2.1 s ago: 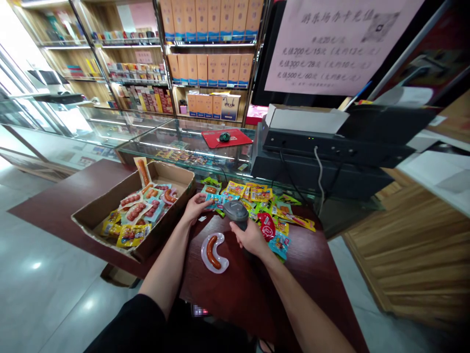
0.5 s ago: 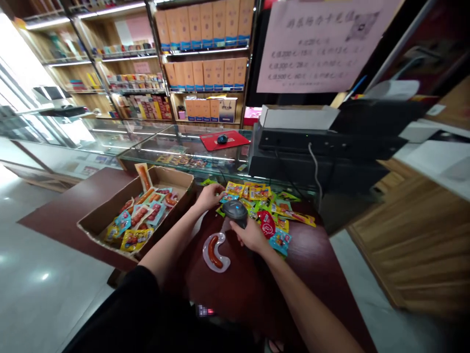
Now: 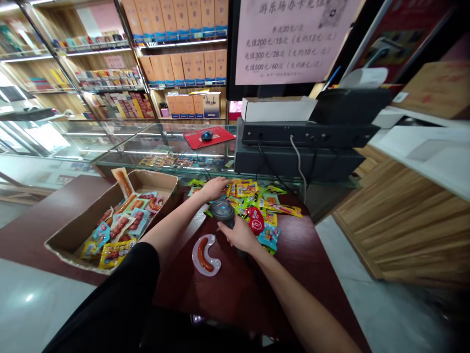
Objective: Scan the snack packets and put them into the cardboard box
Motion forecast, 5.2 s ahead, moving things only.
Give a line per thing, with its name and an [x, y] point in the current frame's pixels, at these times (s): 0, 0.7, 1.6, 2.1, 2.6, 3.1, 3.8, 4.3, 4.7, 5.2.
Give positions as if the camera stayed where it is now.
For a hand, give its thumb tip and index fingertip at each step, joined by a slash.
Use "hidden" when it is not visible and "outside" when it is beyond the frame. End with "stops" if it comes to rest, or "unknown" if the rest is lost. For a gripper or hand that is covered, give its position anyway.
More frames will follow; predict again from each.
yellow snack packet: [229, 188] [193, 209] [191, 211] [191, 211] [153, 195] hidden hidden hidden hidden hidden
blue snack packet: hidden [207, 223] [207, 223] [207, 223] [207, 223] [207, 223] [209, 224] [201, 208] [197, 208] [200, 204]
left hand: [224, 193]/[234, 186] [192, 204]/[184, 207] [188, 208]/[186, 210] [189, 208]/[185, 209] [152, 197]/[149, 195] [138, 199]/[136, 199] [214, 222]/[215, 212] [207, 209]/[202, 204] [196, 202]/[189, 204] [197, 202]/[193, 202]
right hand: [218, 224]/[223, 223] [218, 223]/[224, 228] stops

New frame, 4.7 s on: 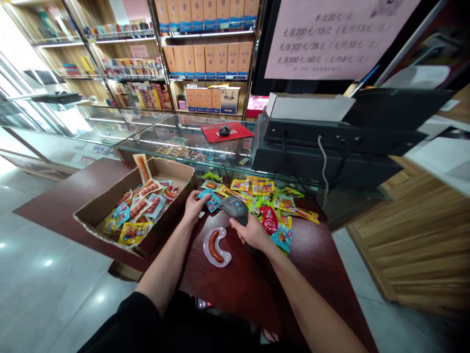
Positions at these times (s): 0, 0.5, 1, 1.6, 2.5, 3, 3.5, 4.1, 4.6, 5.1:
blue snack packet: [211, 200] [214, 197] [213, 198] [201, 181] [121, 214] stops
green snack packet: [212, 176] [212, 176] [212, 176] [212, 176] [212, 176] [217, 178] [214, 186] [199, 195] [209, 198] [209, 199]
left hand: [211, 194]/[203, 195] [212, 194]/[207, 194] [212, 195]/[207, 195] [194, 179]/[190, 179] [191, 179]/[188, 177] [215, 180]/[216, 173] [215, 189]/[217, 188] [206, 194]/[203, 193] [210, 199]/[204, 199] [207, 197]/[203, 198]

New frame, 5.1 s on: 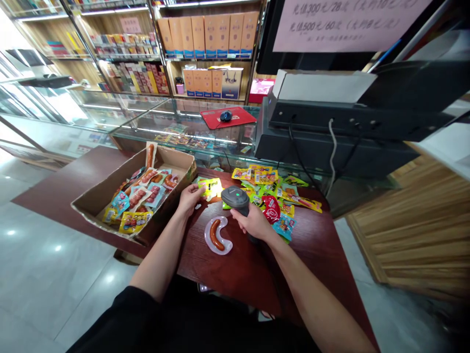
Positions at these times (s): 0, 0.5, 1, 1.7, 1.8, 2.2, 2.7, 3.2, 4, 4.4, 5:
green snack packet: [210, 188] [212, 185] [176, 176] [176, 176] [176, 176] [176, 176] [176, 176] [176, 176] [176, 176] hidden hidden
green snack packet: hidden hidden [200, 184] [204, 183] [206, 183] [208, 185] [208, 179] [214, 182] [209, 176] hidden hidden
left hand: [208, 186]/[203, 187] [209, 183]/[204, 185] [127, 164]/[126, 165] [212, 184]/[207, 179] [212, 187]/[209, 179] [213, 188]/[213, 183] [211, 180]/[205, 178] [214, 183]/[208, 180] [210, 178]/[203, 175] [146, 165]/[142, 162] [197, 186]/[196, 183]

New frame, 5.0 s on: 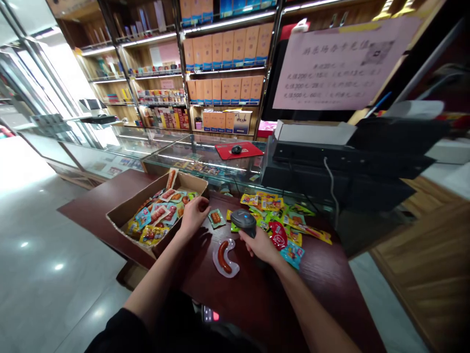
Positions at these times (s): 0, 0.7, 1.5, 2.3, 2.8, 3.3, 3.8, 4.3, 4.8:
green snack packet: [216, 218] [217, 206] [220, 208] [182, 183] hidden hidden hidden hidden hidden
curved sausage packet with red back: [224, 258] [224, 258] [224, 258] [224, 258] [224, 258] [225, 250] [228, 225] [217, 209] [221, 212]
left hand: [210, 207]/[209, 204] [219, 207]/[221, 206] [219, 207]/[214, 207] [181, 187]/[175, 186] [203, 206]/[199, 204] [228, 236]/[226, 232] [231, 239]/[228, 216] [218, 212]/[215, 205] [218, 214]/[211, 211]

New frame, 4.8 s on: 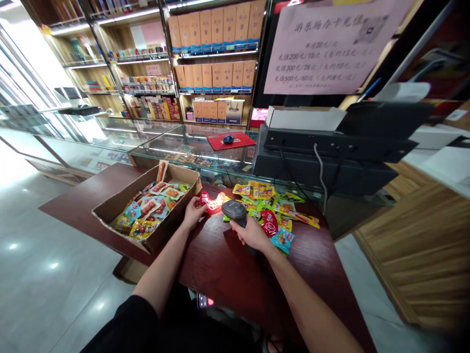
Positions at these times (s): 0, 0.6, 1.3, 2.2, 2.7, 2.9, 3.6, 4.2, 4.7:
curved sausage packet with red back: [213, 203] [212, 201] [155, 192] stops
long yellow sausage stick packet: [227, 200] [227, 200] [227, 200] [233, 202] [225, 202] [210, 205] stops
left hand: [210, 204]/[204, 202] [209, 201]/[201, 200] [158, 179]/[151, 178] [228, 215]/[234, 204] [215, 212]/[214, 212] [206, 213]/[205, 210] [210, 217]/[204, 212] [201, 213]/[200, 210] [201, 214]/[200, 210]

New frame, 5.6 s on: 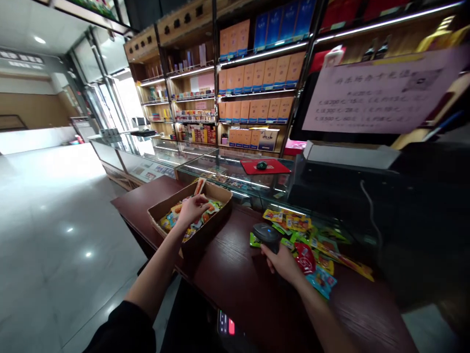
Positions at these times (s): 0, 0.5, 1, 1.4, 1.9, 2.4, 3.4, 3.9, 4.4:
gray handheld barcode scanner: [267, 236] [268, 237] [266, 236] [267, 236] [264, 237] [265, 237] [265, 237] [266, 237] [282, 233]
green snack packet: [255, 240] [255, 240] [250, 231] [246, 225] [239, 225] [244, 217] [217, 191] [195, 221] [195, 221]
left hand: [210, 207]/[208, 204] [246, 228]/[246, 222] unknown
right hand: [260, 245]/[266, 253] [262, 245]/[267, 252] [262, 247]/[268, 251] [261, 247]/[267, 251] [259, 247]/[265, 252] [259, 247]/[265, 251] [260, 246]/[265, 252] [260, 246]/[266, 253] [274, 242]/[281, 248]

